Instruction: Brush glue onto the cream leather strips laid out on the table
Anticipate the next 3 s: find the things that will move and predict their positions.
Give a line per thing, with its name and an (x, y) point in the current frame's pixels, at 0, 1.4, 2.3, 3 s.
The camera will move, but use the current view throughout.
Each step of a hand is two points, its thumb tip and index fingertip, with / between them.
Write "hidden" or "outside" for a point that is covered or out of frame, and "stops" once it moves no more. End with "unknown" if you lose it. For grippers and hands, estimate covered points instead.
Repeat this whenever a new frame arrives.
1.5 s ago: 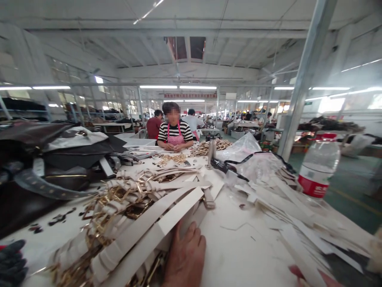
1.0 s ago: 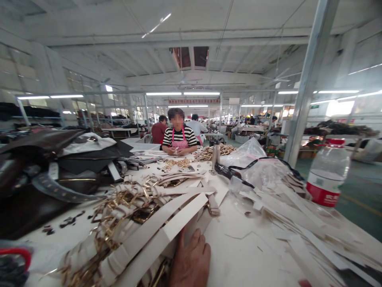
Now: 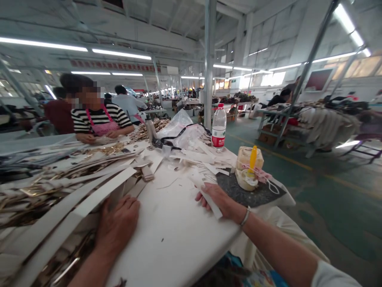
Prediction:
cream leather strip: (208, 199) (213, 244) (212, 247) (226, 249)
cream leather strip: hidden (207, 213) (206, 214) (222, 231)
left hand: (134, 208)/(139, 206) (182, 195)/(170, 186) (154, 256)/(160, 259) (209, 240)/(208, 223)
right hand: (199, 186)/(198, 198) (226, 224)/(212, 213) (221, 245)/(210, 226) (235, 247)/(222, 224)

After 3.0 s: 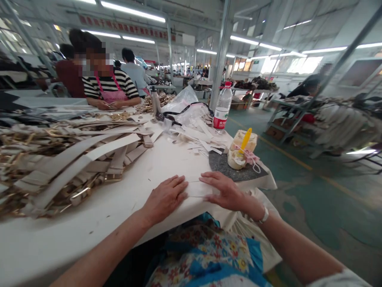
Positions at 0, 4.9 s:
yellow-handled glue brush: (245, 143) (243, 158)
right hand: (204, 200)/(199, 184) (238, 159)/(233, 154)

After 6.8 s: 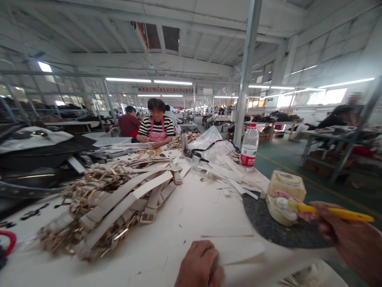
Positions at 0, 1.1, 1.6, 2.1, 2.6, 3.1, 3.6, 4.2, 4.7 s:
yellow-handled glue brush: (327, 212) hidden hidden hidden (206, 180) (176, 178) (180, 179) stops
dark drinking flask: hidden hidden hidden (185, 156) (185, 156) (184, 153) (188, 154) (190, 136) (183, 149)
left hand: (214, 269)/(219, 258) (214, 270)/(219, 258) (217, 276)/(218, 262) (248, 263)/(262, 266) (206, 186)/(206, 197) (178, 180)/(180, 188) stops

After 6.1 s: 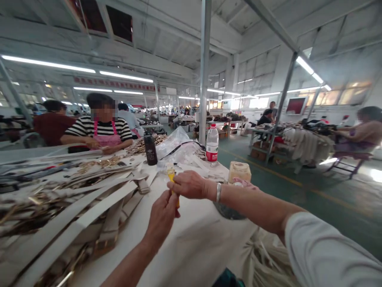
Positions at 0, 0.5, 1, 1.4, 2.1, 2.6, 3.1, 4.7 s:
yellow-handled glue brush: (174, 186) (238, 195) (272, 225) (269, 234) (263, 224) (231, 205) (213, 199) (233, 204)
left hand: (178, 188)/(177, 203) (182, 266)/(186, 249) (197, 280)/(200, 272) (195, 286)/outside outside (190, 286)/outside (189, 267)/(193, 262) (193, 263)/(195, 265)
right hand: (172, 186)/(172, 186) (237, 194)/(230, 192) (276, 223)/(268, 218) (274, 235)/(264, 227) (268, 224)/(255, 217) (232, 203)/(227, 204) (213, 194)/(212, 199) (228, 211)/(233, 214)

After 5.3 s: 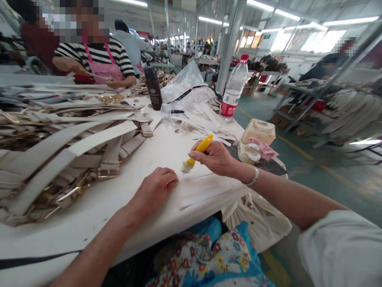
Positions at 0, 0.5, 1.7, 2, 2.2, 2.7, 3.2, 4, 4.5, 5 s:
yellow-handled glue brush: (198, 151) (222, 151) (223, 163) (236, 159) (258, 146) (257, 151) (253, 160) (288, 151) (293, 152) (293, 163)
cream leather strip: hidden hidden hidden hidden hidden hidden hidden hidden (208, 125) (203, 170)
left hand: (176, 181)/(179, 183) (174, 188)/(179, 192) (170, 193)/(179, 197) (166, 192)/(171, 201) (170, 167)/(175, 173) (197, 141)/(194, 146) (190, 180)/(196, 184) (196, 119)/(198, 118) (201, 119)/(203, 122) (197, 173)/(201, 170)
right hand: (188, 158)/(192, 159) (213, 151)/(215, 156) (215, 169)/(221, 173) (228, 163)/(231, 168) (250, 143)/(249, 149) (255, 147)/(254, 151) (248, 157)/(247, 160) (290, 143)/(283, 150) (292, 145)/(287, 150) (293, 155)/(288, 160)

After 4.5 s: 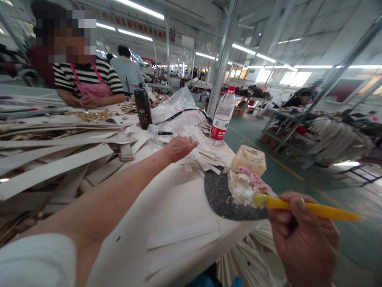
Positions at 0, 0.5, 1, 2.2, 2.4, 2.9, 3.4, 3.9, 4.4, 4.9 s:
yellow-handled glue brush: (292, 206) (295, 225) (286, 235) (185, 214) (210, 205) (279, 192) (272, 200) (278, 208) (291, 218) (308, 236)
cream leather strip: (197, 151) (188, 209) (190, 220) (181, 224) stops
cream leather strip: hidden hidden hidden hidden hidden hidden hidden (206, 158) (205, 161) (193, 204)
left hand: (188, 146)/(191, 148) (176, 219)/(183, 212) (179, 236)/(188, 226) (135, 243)/(147, 245) (136, 242)/(149, 244) (144, 201)/(151, 209) (195, 147)/(196, 150) (193, 151)/(196, 154) (188, 165)/(189, 160) (174, 210)/(173, 207)
right hand: (290, 198)/(285, 200) (294, 215)/(288, 218) (290, 227)/(281, 226) (174, 224)/(186, 230) (199, 213)/(209, 220) (273, 183)/(267, 185) (270, 192)/(266, 196) (277, 201)/(272, 202) (291, 211)/(283, 209) (306, 227)/(297, 228)

